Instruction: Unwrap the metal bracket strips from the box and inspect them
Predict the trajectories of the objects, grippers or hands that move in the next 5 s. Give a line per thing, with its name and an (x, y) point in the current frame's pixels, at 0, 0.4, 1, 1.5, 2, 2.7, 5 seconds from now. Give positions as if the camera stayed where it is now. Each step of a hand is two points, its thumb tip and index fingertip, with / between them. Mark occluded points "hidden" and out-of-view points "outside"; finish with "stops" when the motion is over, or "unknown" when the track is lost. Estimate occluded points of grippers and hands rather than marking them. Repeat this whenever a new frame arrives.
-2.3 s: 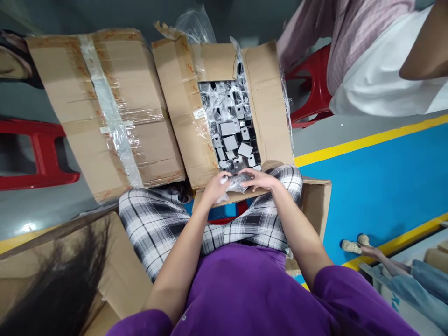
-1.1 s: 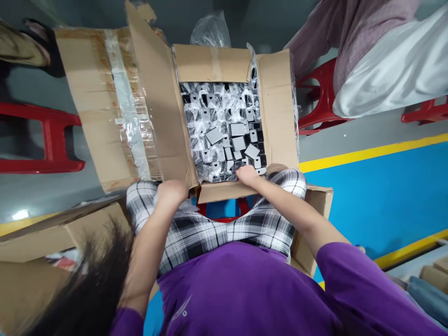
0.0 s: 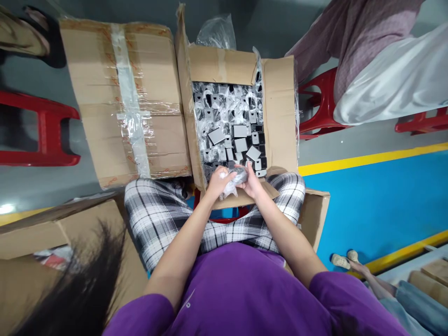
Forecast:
cardboard box flap: (186, 103) (186, 103) (186, 103) (186, 103) (186, 103) (186, 103) (170, 100)
bunch of clear plastic wrappers: (230, 184) (220, 183) (218, 186) (208, 183) (213, 187) (213, 183) hidden
dark rectangular casing: (240, 175) (236, 176) (252, 155) stops
left hand: (235, 173)/(227, 178) (222, 175)/(212, 177) (216, 175)/(208, 177) (211, 171)/(209, 173) (220, 185)/(220, 182) (217, 178)/(217, 174) (180, 160)/(199, 158)
right hand: (247, 161)/(234, 167) (237, 170)/(234, 169) (229, 175)/(232, 170) (244, 167)/(243, 158) (241, 168)/(238, 165) (237, 174)/(237, 175) (182, 179)/(176, 162)

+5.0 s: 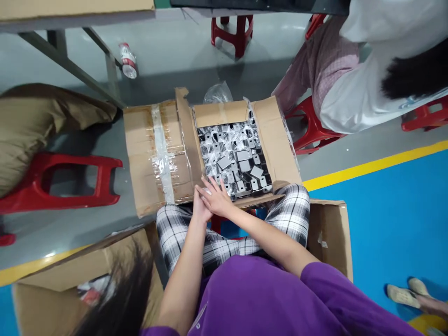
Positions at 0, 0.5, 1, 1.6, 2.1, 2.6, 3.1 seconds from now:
cardboard box flap: (190, 142) (183, 153) (187, 153) (199, 150) (199, 150) (199, 150) (190, 149)
bunch of clear plastic wrappers: hidden (204, 209) (200, 216) (213, 245) (213, 243) (205, 199) (211, 230)
left hand: (199, 184)/(213, 181) (195, 189)/(196, 200) (200, 193)/(200, 198) (213, 231)/(215, 235) (207, 230)/(200, 241) (230, 186)/(222, 194) (213, 214)/(206, 218)
right hand: (201, 199)/(196, 186) (235, 193)/(235, 188) (231, 196)/(233, 190) (221, 254)/(222, 243) (226, 224)/(223, 220) (231, 176)/(229, 168) (220, 192)/(218, 194)

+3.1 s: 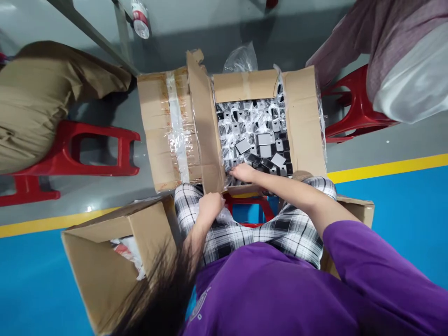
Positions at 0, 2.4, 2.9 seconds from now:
cardboard box flap: (205, 126) (216, 134) (216, 134)
bunch of clear plastic wrappers: (224, 215) (241, 217) (274, 244)
left hand: (227, 198)/(220, 202) (230, 222)/(246, 224) (229, 227)/(233, 223)
right hand: (234, 176)/(232, 178) (227, 252)/(235, 241) (304, 237)/(298, 241)

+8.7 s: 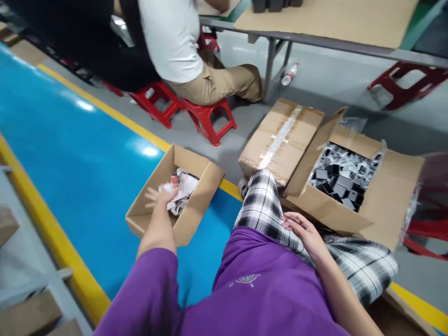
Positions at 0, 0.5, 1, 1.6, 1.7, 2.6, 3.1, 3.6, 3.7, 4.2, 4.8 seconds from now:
left hand: (167, 176)/(163, 181) (256, 149)/(254, 150) (332, 176)/(340, 176) (322, 188)/(329, 189) (323, 189)/(329, 190) (319, 181)/(314, 181) (331, 191)/(322, 182) (320, 185)/(315, 177) (317, 184)/(311, 177) (318, 179)/(310, 172) (329, 181)/(312, 171)

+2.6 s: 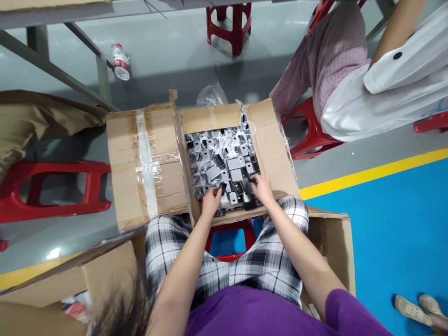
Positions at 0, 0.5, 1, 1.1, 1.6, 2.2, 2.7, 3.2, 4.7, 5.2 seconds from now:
left hand: (220, 190)/(219, 189) (233, 194)/(223, 188) (222, 194)/(215, 188) (219, 195)/(212, 190) (218, 190)/(209, 186) (226, 186)/(208, 185) (221, 186)/(209, 184) (206, 193)/(211, 190) unknown
right hand: (252, 185)/(248, 179) (238, 190)/(236, 175) (236, 177)/(234, 169) (233, 178)/(234, 170) (233, 186)/(236, 176) (232, 163)/(237, 160) (230, 187)/(233, 188) (212, 190)/(230, 174) unknown

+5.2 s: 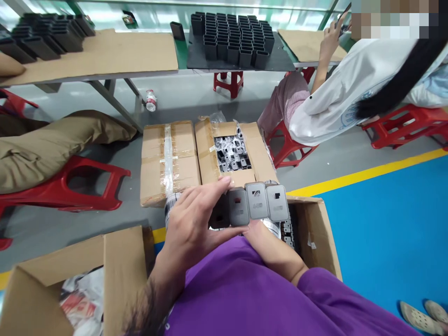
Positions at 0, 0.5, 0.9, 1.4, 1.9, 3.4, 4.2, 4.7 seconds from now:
row of five dark casings: (239, 206) (258, 172) (283, 140) (273, 150) (270, 163) (220, 149) (221, 149) (243, 147)
left hand: (245, 230)/(229, 182) (227, 203)/(154, 103) unknown

